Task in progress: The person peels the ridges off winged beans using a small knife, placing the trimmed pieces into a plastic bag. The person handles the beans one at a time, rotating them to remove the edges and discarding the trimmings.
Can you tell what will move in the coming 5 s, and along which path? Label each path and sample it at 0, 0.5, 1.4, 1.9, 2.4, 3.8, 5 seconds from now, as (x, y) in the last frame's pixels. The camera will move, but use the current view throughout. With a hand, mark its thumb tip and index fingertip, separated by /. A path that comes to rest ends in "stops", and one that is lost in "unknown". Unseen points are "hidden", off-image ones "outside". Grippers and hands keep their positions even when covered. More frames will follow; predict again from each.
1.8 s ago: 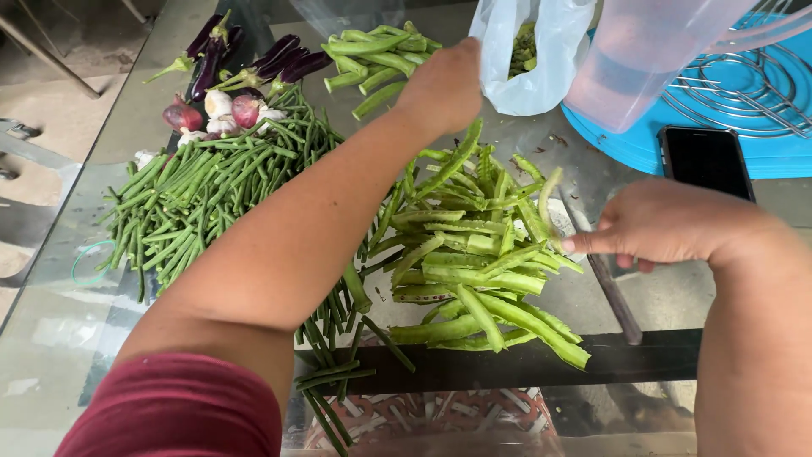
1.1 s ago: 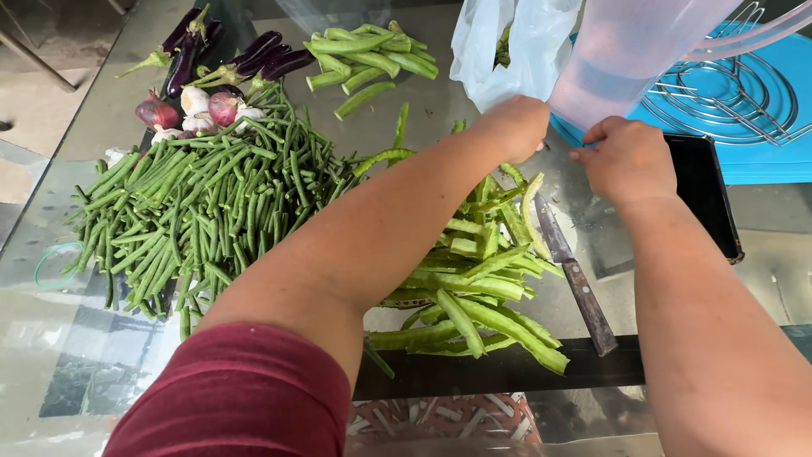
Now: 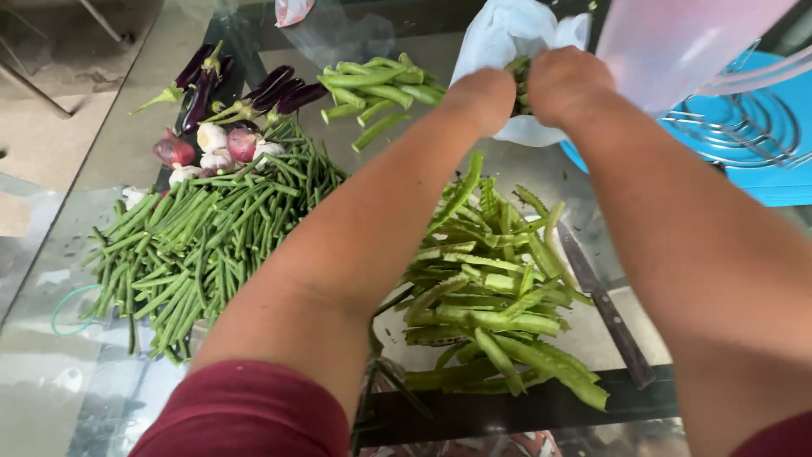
small knife with dark wooden handle: (601, 300) (601, 300) (601, 300) (601, 300) (601, 300) (628, 185) (546, 118)
white plastic bag of trimmings: (520, 70) (528, 88) (530, 88) (546, 95) stops
pile of light green winged beans: (495, 292) (495, 292) (495, 292) (495, 292) (510, 276) (528, 293) (528, 293)
green okra pod: (361, 347) (361, 347) (361, 347) (361, 347) (361, 347) (445, 123) hidden
small bunch of cut string beans: (378, 381) (378, 381) (378, 381) (378, 381) (413, 361) (392, 346) (392, 346)
left hand: (493, 109)/(500, 102) (521, 206)/(507, 180) (516, 48)/(519, 29) (464, 291)/(463, 278) (427, 443)/(423, 398) (457, 119)/(452, 83) (507, 66)/(508, 59)
right hand: (536, 77)/(539, 61) (591, 121)/(596, 115) (562, 53)/(550, 52) (529, 237)/(524, 197) (445, 356)/(442, 318) (613, 222)/(608, 225) (522, 60)/(538, 101)

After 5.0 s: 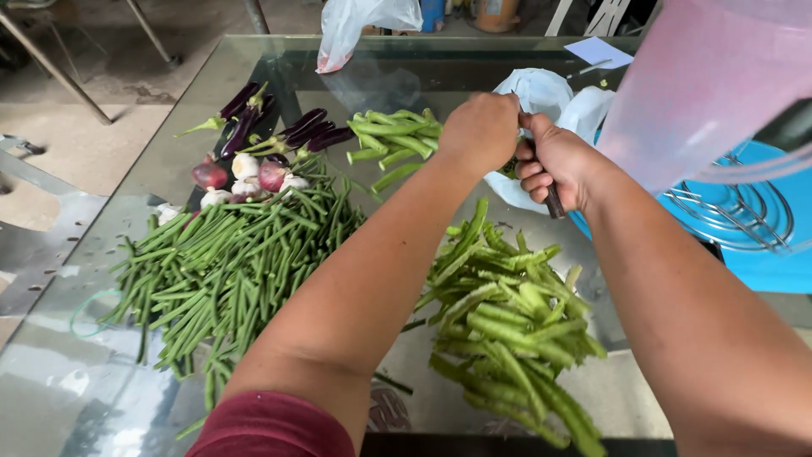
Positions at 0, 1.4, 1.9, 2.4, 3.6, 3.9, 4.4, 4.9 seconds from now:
small knife with dark wooden handle: (542, 165) (551, 151) (578, 154) (571, 163) hidden hidden hidden (611, 251)
green okra pod: hidden (509, 114) (481, 147) (457, 175) (453, 184) (479, 142) (483, 178) (415, 141)
small bunch of cut string beans: (391, 362) (391, 362) (391, 362) (321, 391) (310, 326) (285, 348) (256, 402) (256, 402)
left hand: (509, 118)/(510, 111) (505, 115)/(492, 109) (415, 120)/(410, 96) outside/(402, 438) (343, 344)/(355, 327) (358, 335)/(359, 297) (468, 210)/(456, 201) (414, 164)/(408, 165)
right hand: (522, 115)/(534, 151) (548, 100)/(544, 142) (580, 101)/(566, 142) (551, 132)/(553, 169) (468, 176)/(441, 172) (483, 136)/(492, 104) (495, 170)/(503, 168) (591, 113)/(598, 106)

